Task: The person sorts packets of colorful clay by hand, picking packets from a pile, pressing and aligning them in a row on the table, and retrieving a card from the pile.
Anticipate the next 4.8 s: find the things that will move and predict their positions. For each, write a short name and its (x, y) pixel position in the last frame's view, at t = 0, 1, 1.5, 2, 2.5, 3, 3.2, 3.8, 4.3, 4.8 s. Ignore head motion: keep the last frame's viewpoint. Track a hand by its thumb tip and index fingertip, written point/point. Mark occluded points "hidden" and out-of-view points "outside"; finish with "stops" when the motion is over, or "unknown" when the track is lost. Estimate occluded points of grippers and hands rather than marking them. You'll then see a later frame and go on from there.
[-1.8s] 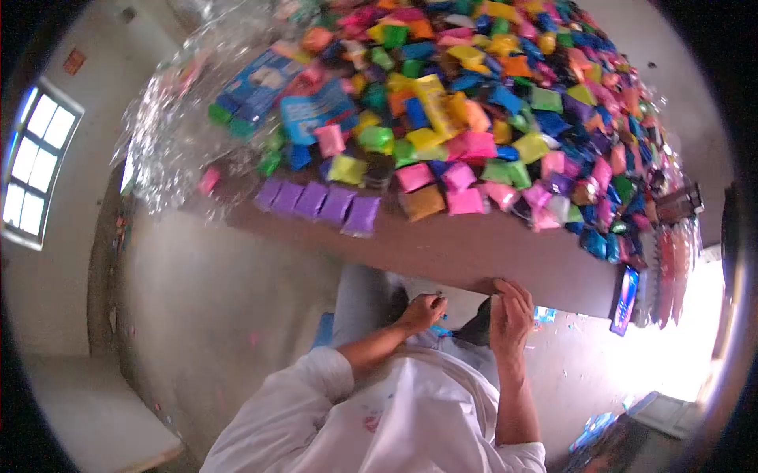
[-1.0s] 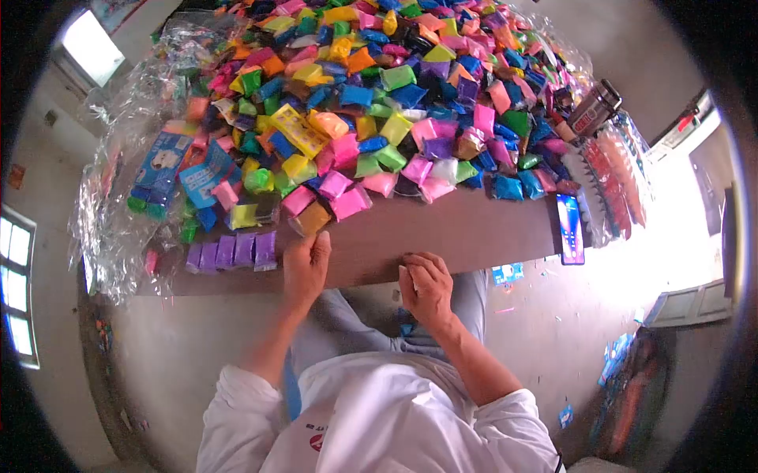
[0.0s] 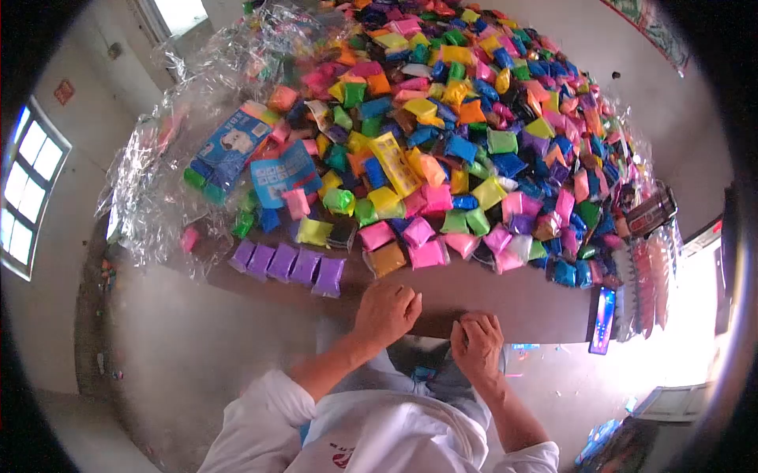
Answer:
purple clay packet: hidden hidden hidden (376, 126) (376, 126) (376, 126) (376, 126) (376, 126) (371, 136) (417, 137)
right hand: (461, 323)/(464, 322) (343, 155)/(333, 134) (376, 144)/(376, 124) (430, 108)/(425, 91) (460, 101)/(454, 86) (389, 163)/(393, 161) (415, 143)/(416, 137) (417, 131)/(403, 114) (396, 131)/(395, 126) (428, 154)/(438, 138)

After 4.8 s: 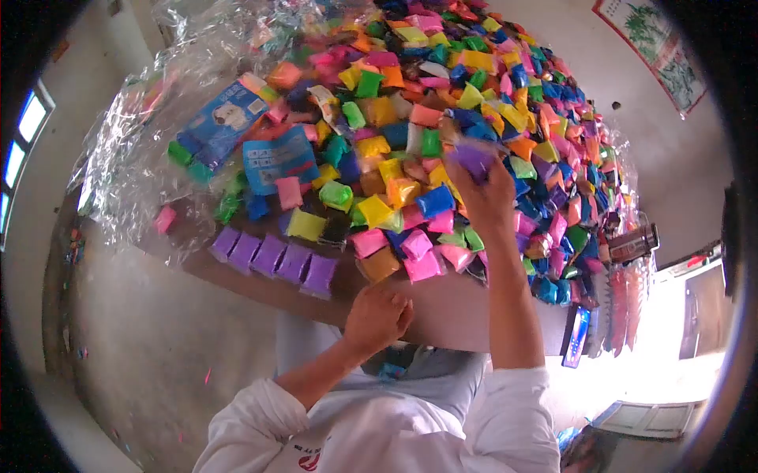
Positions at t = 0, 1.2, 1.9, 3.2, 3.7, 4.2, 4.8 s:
purple clay packet: (471, 158) (499, 313) (515, 320) (436, 379) stops
left hand: (407, 306)/(399, 307) (429, 331)/(416, 340) (427, 331)/(412, 342) (436, 392)/(418, 391) (436, 385)/(424, 384) (439, 381)/(422, 383) (429, 356)/(420, 372)
right hand: (453, 166)/(462, 151) (495, 321)/(501, 306) (501, 323)/(495, 313) (450, 367)/(435, 376) (449, 369)/(438, 368) (452, 372)/(440, 373) (437, 378)/(432, 373)

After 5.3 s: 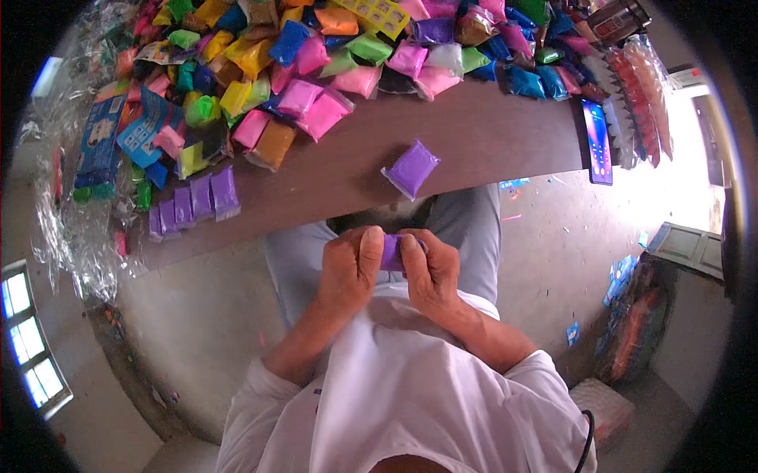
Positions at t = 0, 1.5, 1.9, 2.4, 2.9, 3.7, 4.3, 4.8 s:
purple clay packet: (391, 252) (399, 249) (397, 245) (403, 242) (401, 243) (398, 245) (393, 246) (389, 239)
left hand: (375, 228)/(376, 250) (377, 226)/(382, 248) (379, 230)/(381, 247) (398, 235)/(391, 242) (398, 241)/(393, 246) (407, 248)/(398, 248) (398, 247)/(398, 253) (391, 238)/(393, 243)
right hand: (408, 238)/(396, 239) (413, 246)/(401, 231) (408, 249)/(398, 227) (426, 232)/(414, 244) (426, 235)/(416, 229) (427, 233)/(413, 231) (420, 241)/(411, 231) (417, 250)/(415, 237)

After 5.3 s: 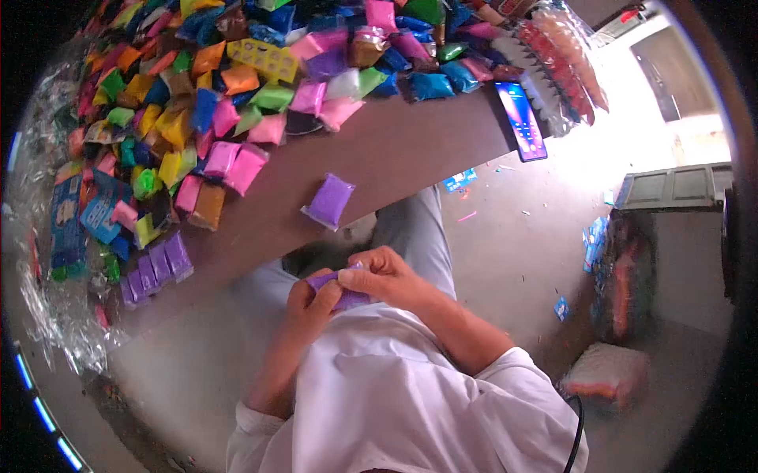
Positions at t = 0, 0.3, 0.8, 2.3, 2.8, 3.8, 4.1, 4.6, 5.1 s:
purple clay packet: (338, 290) (335, 282) (320, 296) (318, 284) (321, 294) (328, 296) stops
left hand: (335, 280)/(339, 290) (332, 273)/(335, 285) (332, 289)/(335, 297) (316, 278)/(325, 285) (317, 283)/(321, 291) (323, 283)/(340, 287) (325, 281)/(341, 276) (319, 275)/(338, 276) (309, 267)/(333, 291)
right hand: (342, 274)/(364, 293) (345, 268)/(359, 280) (332, 282)/(347, 295) (335, 268)/(342, 283) (330, 283)/(345, 299) (330, 270)/(339, 291) (334, 274)/(346, 282) (332, 279)/(346, 283) (330, 293)/(347, 293)

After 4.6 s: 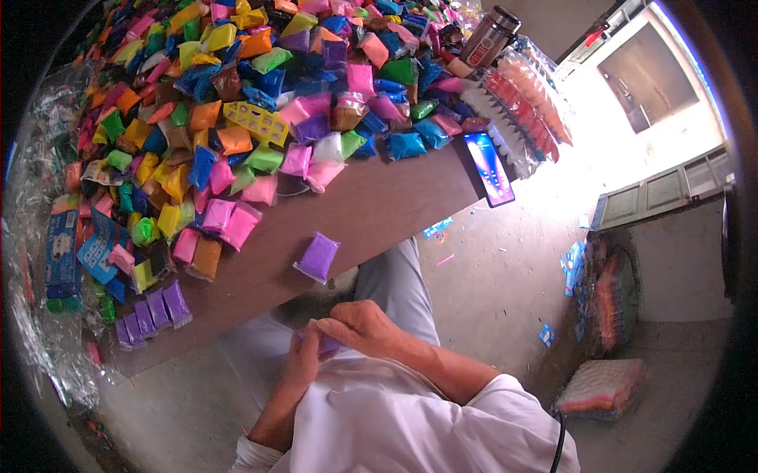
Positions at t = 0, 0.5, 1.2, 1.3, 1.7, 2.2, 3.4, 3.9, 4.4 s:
left hand: (311, 323)/(327, 323) (302, 316)/(324, 337) (302, 317)/(317, 325) (309, 322)/(319, 326) (317, 318)/(325, 323) (325, 325)/(334, 326) (327, 323)/(334, 326) (328, 326)/(335, 329) (315, 329)/(323, 337)
right hand: (325, 326)/(337, 329) (322, 338)/(338, 337) (324, 322)/(330, 329) (326, 318)/(329, 324) (332, 306)/(329, 326) (332, 314)/(333, 328) (335, 313)/(342, 320) (338, 311)/(346, 319) (327, 335)/(333, 337)

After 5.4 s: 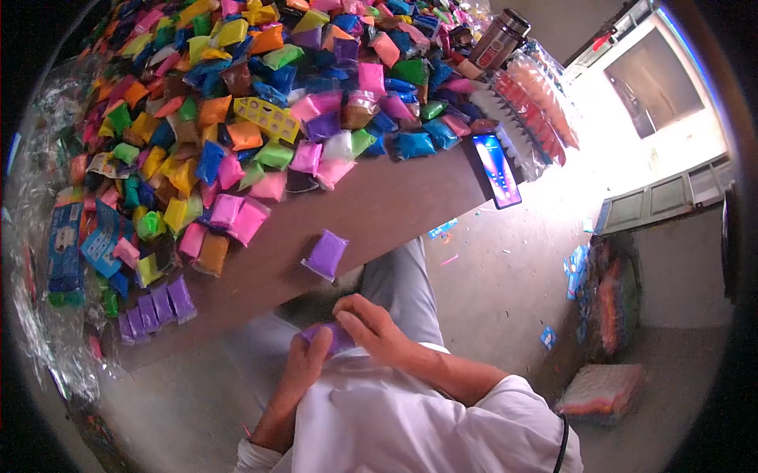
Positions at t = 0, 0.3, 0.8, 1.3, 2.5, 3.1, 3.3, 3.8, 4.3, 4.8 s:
purple clay packet: (328, 338) (333, 333) (333, 340) (257, 302) (212, 301) (208, 291) stops
purple clay packet: (326, 254) (326, 254) (326, 254) (326, 254) (326, 254) (326, 254) (326, 254) (320, 260) (335, 318) (332, 321)
left hand: (324, 330)/(332, 338) (325, 328)/(326, 335) (312, 331)/(336, 352) (311, 319)/(316, 332) (290, 304)/(304, 322) (297, 304)/(308, 320) (291, 306)/(303, 321) (309, 310)/(310, 328) (306, 327)/(328, 338) (331, 322)/(328, 333)
right hand: (340, 317)/(342, 318) (344, 317)/(343, 310) (350, 342)/(321, 330) (258, 317)/(243, 309) (212, 269)/(185, 259) (216, 306)/(201, 282) (212, 300)/(199, 280) (320, 289)/(318, 251) (348, 302)/(334, 304) (354, 310)/(345, 309)

